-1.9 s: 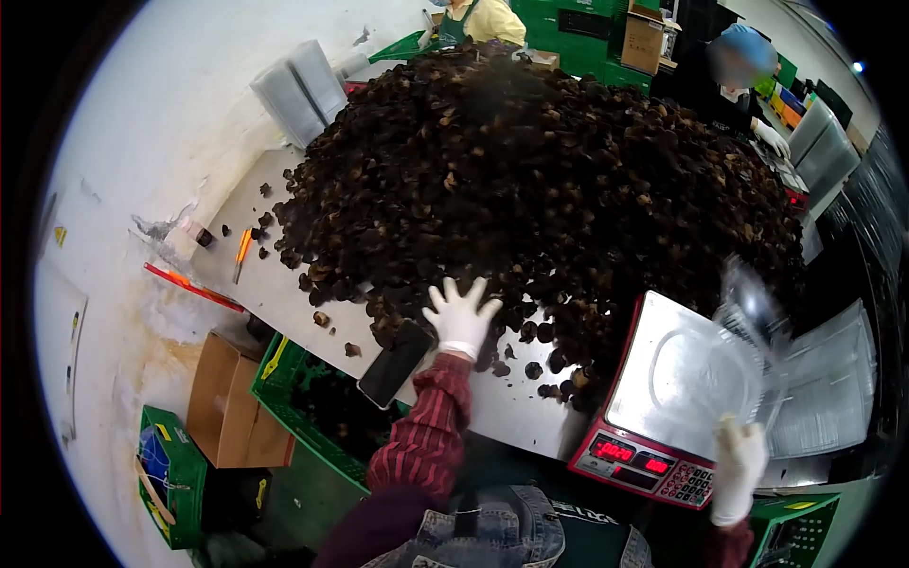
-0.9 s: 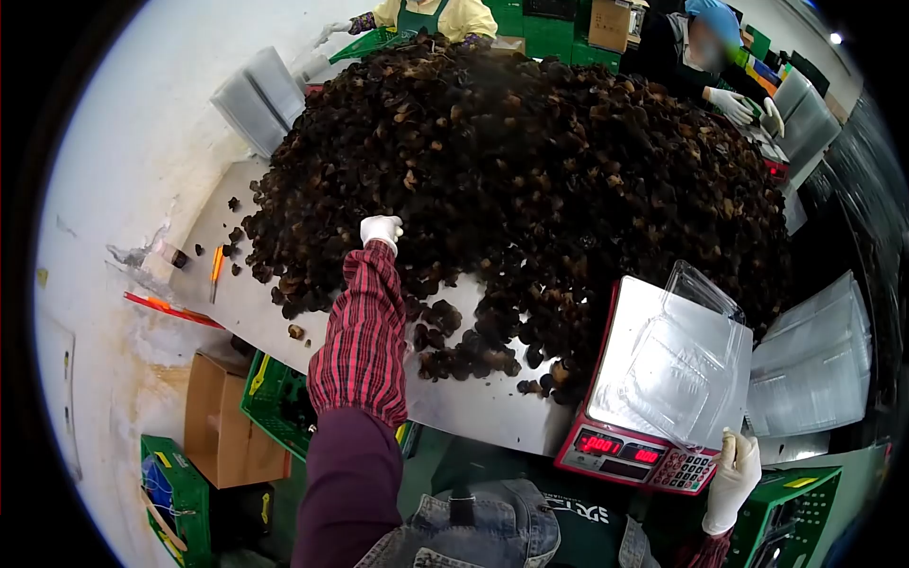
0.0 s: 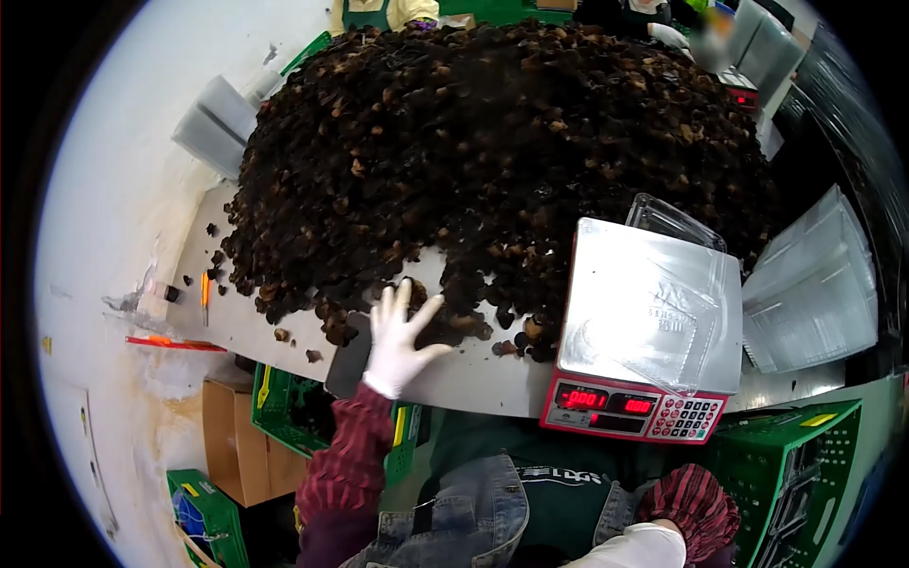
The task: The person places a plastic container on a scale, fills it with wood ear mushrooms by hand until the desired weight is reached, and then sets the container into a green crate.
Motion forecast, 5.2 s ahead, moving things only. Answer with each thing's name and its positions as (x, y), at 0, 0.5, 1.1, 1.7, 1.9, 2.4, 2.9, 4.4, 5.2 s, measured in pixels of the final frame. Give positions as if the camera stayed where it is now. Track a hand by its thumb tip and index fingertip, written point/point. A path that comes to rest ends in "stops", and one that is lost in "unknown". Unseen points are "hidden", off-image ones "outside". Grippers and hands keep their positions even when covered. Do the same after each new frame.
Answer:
clear plastic clamshell container: (665, 298) (665, 298) (642, 291) (635, 288) (635, 288) (631, 294) (637, 289) stops
handful of wood ear mushrooms: hidden hidden (583, 237) (635, 315) (635, 315) (635, 315) (635, 315) hidden hidden
handful of wood ear mushrooms: hidden hidden hidden hidden hidden (561, 250) (648, 308) hidden hidden
left hand: (441, 346)/(433, 298) (517, 304)/(519, 275) (577, 256)/(577, 250) (458, 234)/(454, 200) (475, 268)/(476, 246) (573, 254)/(580, 238) (577, 287)/(596, 256) (623, 334)/(646, 296) (483, 312)/(486, 296)
right hand: outside (686, 395)/(715, 351) (687, 340)/(686, 331) (712, 328)/(705, 325) (709, 331)/(705, 326) (706, 330)/(713, 318) (700, 327)/(712, 308) (703, 324)/(708, 301) (735, 345)/(734, 330)

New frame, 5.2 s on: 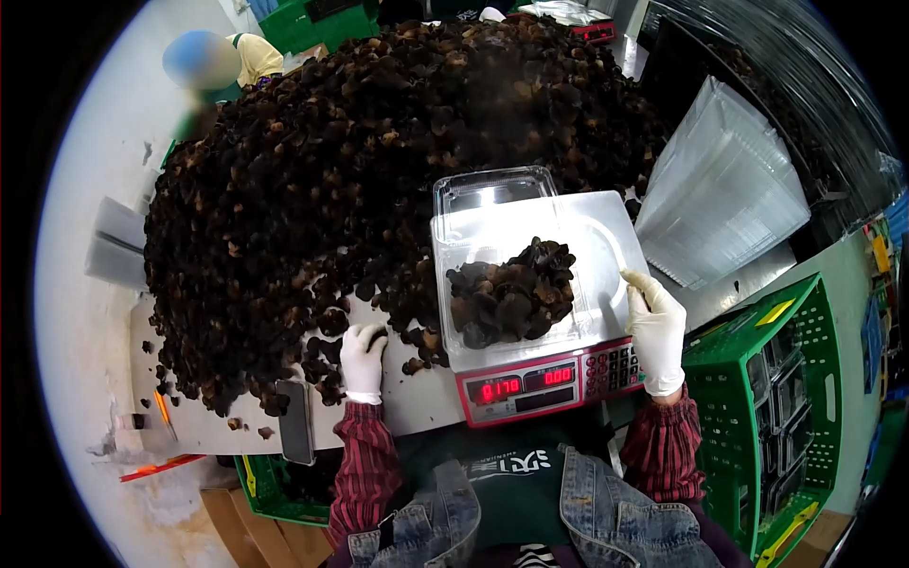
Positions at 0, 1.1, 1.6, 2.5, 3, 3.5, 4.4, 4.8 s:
clear plastic clamshell container: (504, 267) (503, 246) (510, 298) (758, 471) hidden hidden hidden hidden
left hand: (382, 339)/(379, 324) (414, 217)/(411, 179) (456, 355)/(437, 341) (400, 354)/(403, 344) (422, 273)/(418, 254) (371, 220)/(364, 195) (372, 328)/(361, 270) (376, 323)/(379, 293)
right hand: (633, 283)/(627, 268) (599, 306)/(581, 299) (586, 333)/(580, 302) (767, 444)/(765, 450) (798, 171)/(804, 161) (765, 168)/(778, 190) (776, 161)/(781, 189) (775, 168)/(783, 191)

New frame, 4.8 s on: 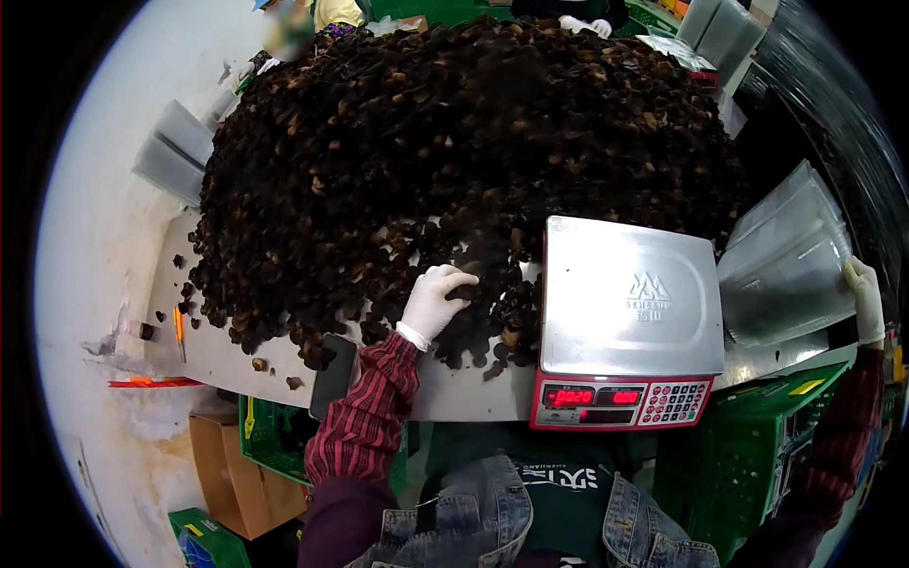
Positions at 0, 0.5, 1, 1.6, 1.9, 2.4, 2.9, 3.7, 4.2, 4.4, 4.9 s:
clear plastic clamshell container: hidden (858, 209) (658, 295) (660, 295) (656, 290) (624, 285) (608, 281) (608, 286) (621, 275) (623, 277) (616, 289)
wood ear mushroom piece: (466, 291) (459, 299) (251, 403) hidden hidden hidden hidden hidden hidden hidden hidden
handful of wood ear mushrooms: hidden hidden hidden hidden (468, 307) (585, 283) (615, 319) (615, 319) (615, 319) hidden hidden
handful of wood ear mushrooms: hidden hidden hidden hidden hidden hidden hidden (456, 263) (626, 303) (625, 316) (625, 316)
left hand: (460, 303)/(474, 274) (461, 312)/(464, 286) (252, 404)/(239, 382) (504, 330)/(511, 283) (476, 326)/(477, 306) (579, 308)/(585, 289) (531, 299)/(531, 263) (465, 259)/(469, 243) (618, 368)/(662, 328) (610, 359)/(642, 297) (604, 323)/(623, 284)
right hand: (843, 260)/(843, 281) (874, 252)/(861, 256) (653, 380)/(664, 374) (708, 369)/(721, 357) (687, 351)/(702, 335) (676, 332)/(680, 317) (681, 322)/(680, 313) (677, 331)/(681, 322) (681, 322)/(691, 298) (681, 328)/(694, 303) (693, 330)/(701, 312)

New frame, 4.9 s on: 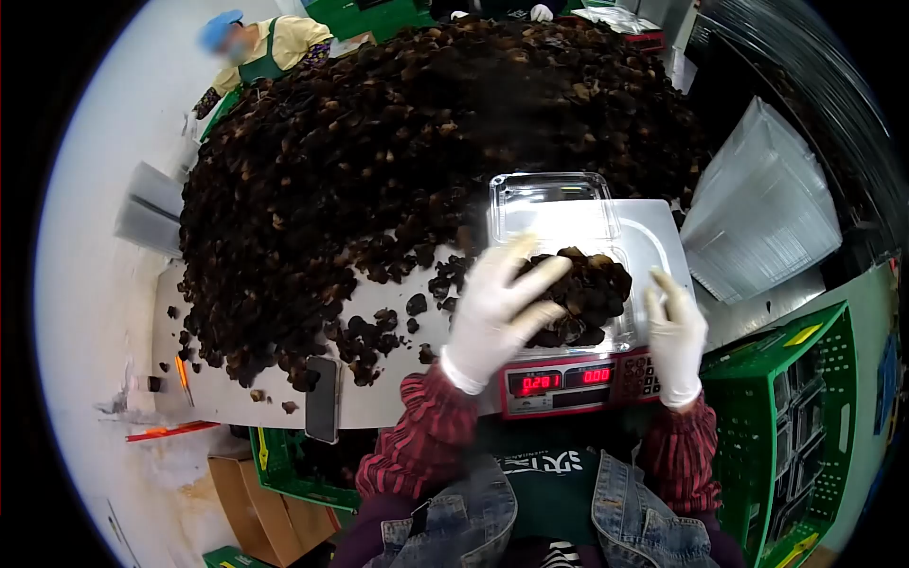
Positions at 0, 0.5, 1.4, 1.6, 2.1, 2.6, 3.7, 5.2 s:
clear plastic clamshell container: (557, 267) (557, 267) (571, 295) (565, 300) (821, 404) (770, 503) hidden hidden
left hand: (542, 305)/(552, 263) (432, 306)/(433, 299) (495, 267)/(496, 238) (500, 343)/(491, 307) (576, 374)/(581, 333) (429, 303)/(432, 288) (467, 165)/(481, 132) (306, 371)/(303, 356)
right hand: (649, 296)/(656, 276) (673, 317)/(674, 308) (648, 315)/(623, 319) (623, 337)/(618, 309) (851, 436)/(857, 404) (774, 516)/(773, 516) (794, 179)/(805, 202) (806, 186)/(814, 211)

